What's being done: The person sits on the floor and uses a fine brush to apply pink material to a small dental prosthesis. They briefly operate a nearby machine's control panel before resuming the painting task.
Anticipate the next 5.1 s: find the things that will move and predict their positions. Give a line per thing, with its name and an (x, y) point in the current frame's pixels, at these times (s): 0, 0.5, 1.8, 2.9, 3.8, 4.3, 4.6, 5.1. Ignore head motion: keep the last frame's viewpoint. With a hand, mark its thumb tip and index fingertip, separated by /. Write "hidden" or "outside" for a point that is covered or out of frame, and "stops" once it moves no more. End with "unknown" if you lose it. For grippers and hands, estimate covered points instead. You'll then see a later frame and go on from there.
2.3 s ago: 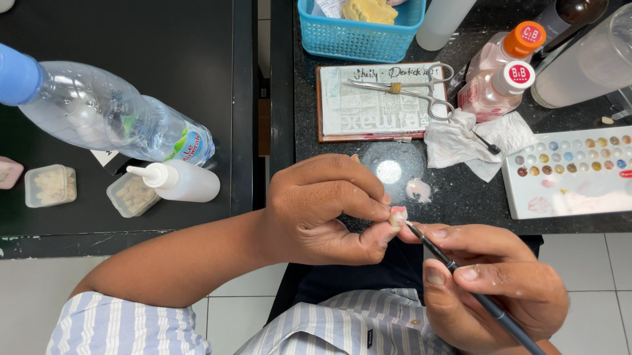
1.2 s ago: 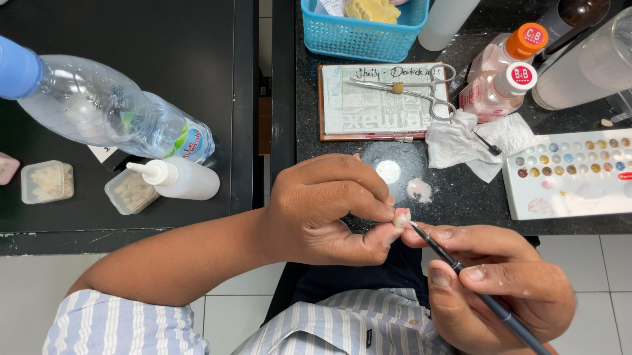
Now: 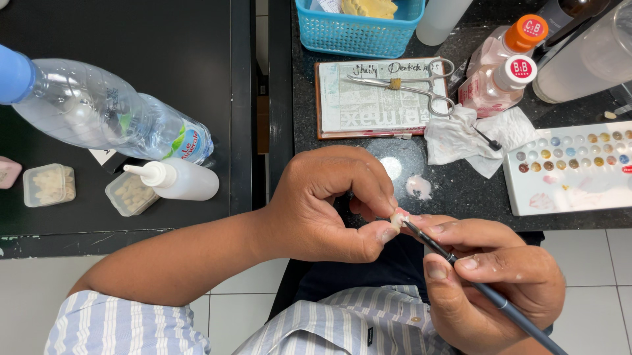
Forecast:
fine brush with blue-grey handle: (491, 294) (493, 295) (490, 296) (526, 273) (514, 268) (506, 265) (504, 262) (526, 287)
left hand: (391, 232)/(375, 222) (395, 233)/(381, 217) (397, 232)/(384, 218) (383, 217)/(387, 211) (381, 224)/(387, 216) (384, 225)/(390, 217) (383, 224)/(389, 216) (391, 221)/(392, 213)
right hand: (437, 264)/(475, 256) (440, 263)/(477, 257) (435, 261)/(472, 254) (467, 225)/(500, 223) (434, 210)/(454, 215) (430, 209)/(451, 212) (434, 212)/(455, 211) (465, 255)/(484, 246)

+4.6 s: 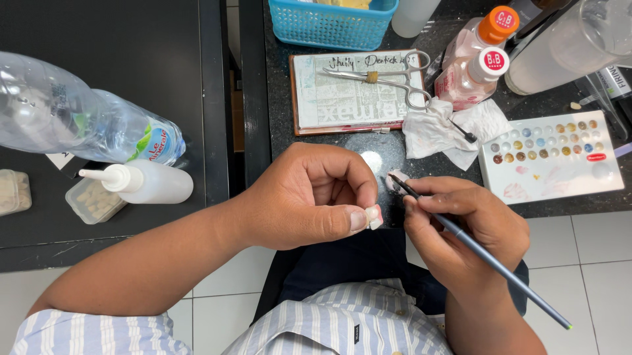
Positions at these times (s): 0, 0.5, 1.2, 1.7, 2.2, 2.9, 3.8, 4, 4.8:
fine brush with blue-grey handle: (478, 249) (499, 274) (493, 227) (493, 228) (508, 236) (501, 288) (495, 295) (493, 294) (476, 302)
small white and pink dental prosthesis: (374, 217) (377, 211) (378, 220) (378, 222) (382, 222) (383, 223) (378, 233) (371, 237) (358, 254)
left hand: (360, 219)/(366, 211) (368, 215)/(368, 207) (367, 221)/(371, 215) (368, 223)/(373, 217) (369, 224)/(374, 216) (371, 225)/(369, 220) (370, 232)/(371, 227) (362, 235)/(368, 234) (360, 257)/(351, 253)
right hand: (411, 204)/(430, 202) (441, 245)/(458, 236) (461, 232)/(439, 219) (460, 223)/(440, 220) (473, 235)/(459, 224) (436, 250)/(482, 243) (425, 264)/(460, 256) (424, 268)/(456, 260) (409, 278)/(439, 272)

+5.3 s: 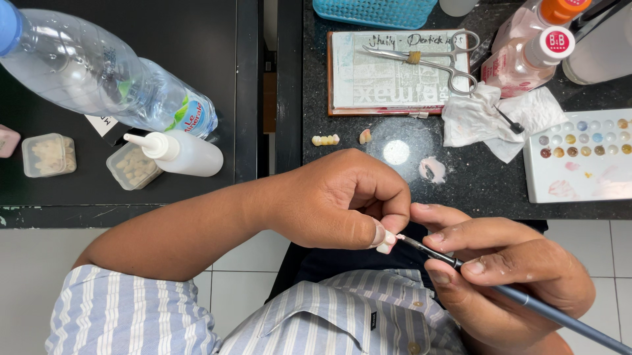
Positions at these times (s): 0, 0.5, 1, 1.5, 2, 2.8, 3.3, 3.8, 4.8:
fine brush with blue-grey handle: (515, 296) (517, 296) (513, 297) (517, 292) (518, 288) (518, 292) (523, 267) (521, 272) (534, 268)
small white and pink dental prosthesis: (386, 242) (387, 242) (387, 236) (388, 238) (388, 239) (390, 241) (394, 238) (394, 240) (396, 234)
left hand: (385, 243)/(378, 240) (386, 242)/(379, 241) (385, 234)/(381, 238) (385, 235)/(382, 239) (386, 235)/(381, 241) (385, 239)/(383, 241) (393, 237)/(388, 238) (392, 240)/(385, 240) (393, 231)/(391, 233)
right hand: (437, 263)/(473, 262) (437, 264)/(474, 264) (435, 268)/(469, 263) (436, 262)/(475, 258) (436, 257)/(478, 254) (433, 258)/(473, 255) (468, 251)/(490, 244) (463, 255)/(480, 253) (487, 251)/(500, 238)

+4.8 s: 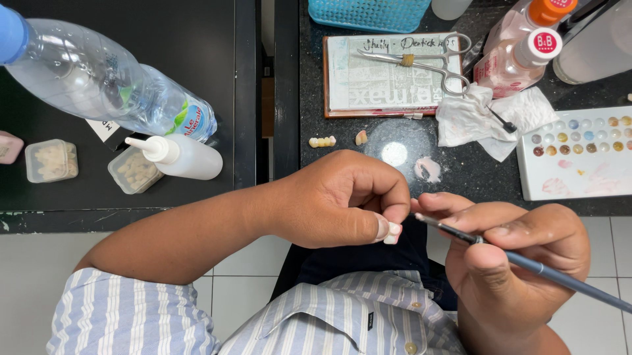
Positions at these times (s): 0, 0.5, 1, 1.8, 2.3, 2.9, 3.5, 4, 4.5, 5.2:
fine brush with blue-grey handle: (526, 263) (517, 275) (513, 279) (532, 261) (501, 267) (500, 273) (498, 275) (513, 263) (519, 253) (522, 227)
small white and pink dental prosthesis: (392, 233) (387, 217) (389, 222) (392, 196) (408, 199) (408, 201) (408, 202) (407, 201) (408, 204) (405, 216)
left hand: (389, 230)/(387, 232) (379, 213)/(381, 221) (383, 219)/(384, 224) (383, 197)/(385, 193) (397, 201)/(396, 192) (396, 202)/(399, 192) (397, 203)/(397, 194) (398, 204)/(396, 196) (399, 208)/(394, 203) (398, 220)/(391, 211)
right hand: (480, 247)/(493, 235) (440, 246)/(470, 244) (440, 247)/(471, 248) (472, 228)/(499, 222) (438, 228)/(472, 228) (435, 231)/(470, 232) (431, 236)/(467, 235) (443, 230)/(471, 230) (450, 223)/(473, 223) (454, 226)/(469, 221)

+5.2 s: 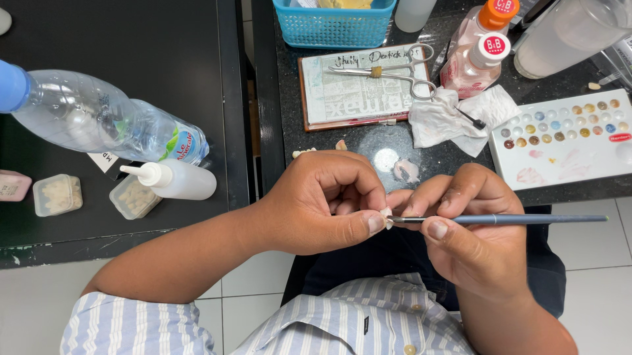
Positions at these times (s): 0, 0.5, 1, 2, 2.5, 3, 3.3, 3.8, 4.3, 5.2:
fine brush with blue-grey handle: (496, 219) (513, 217) (487, 243) (509, 234) (501, 239) (533, 208) outside outside outside outside
small white and pink dental prosthesis: (386, 218) (387, 210) (382, 192) (388, 204) (389, 211) (389, 208) (388, 203) (389, 205) (389, 201) (382, 182)
left hand: (379, 222)/(373, 215) (378, 215)/(375, 208) (372, 200)/(368, 189) (382, 218)/(374, 203) (382, 224)/(373, 211) (382, 220)/(373, 208) (381, 211)/(372, 203) (381, 213)/(375, 205) (381, 209)/(374, 200) (376, 191)/(371, 185)
right hand: (434, 223)/(448, 218) (462, 212)/(471, 207) (447, 230)/(457, 222) (462, 219)/(470, 217) (442, 223)/(452, 221) (511, 206)/(502, 201) (630, 49)/(625, 46) outside outside outside

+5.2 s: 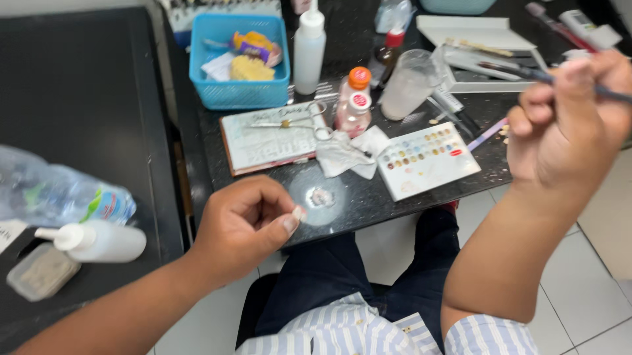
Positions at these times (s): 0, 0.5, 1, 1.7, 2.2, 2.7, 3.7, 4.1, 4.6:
fine brush with blue-grey handle: (563, 81) (432, 206) (406, 236) (389, 275) (354, 247) (491, 316) (468, 283) (412, 260) (424, 272)
small white and pink dental prosthesis: (298, 213) (299, 215) (306, 222) (309, 237) (299, 252) hidden hidden hidden hidden
left hand: (294, 221)/(290, 217) (293, 222)/(289, 215) (298, 233)/(296, 226) (298, 248)/(295, 239) (287, 235)/(290, 235) (245, 344)/(232, 342) (258, 326)/(232, 312) (257, 325)/(233, 314) (259, 347)/(239, 338)
right hand: (564, 68)/(564, 87) (411, 180)/(422, 181) (378, 221)/(388, 209) (347, 258)/(357, 248) (302, 230)/(321, 207) (494, 318)/(469, 297) (449, 253)/(438, 254) (393, 257)/(389, 266) (399, 266)/(401, 280)

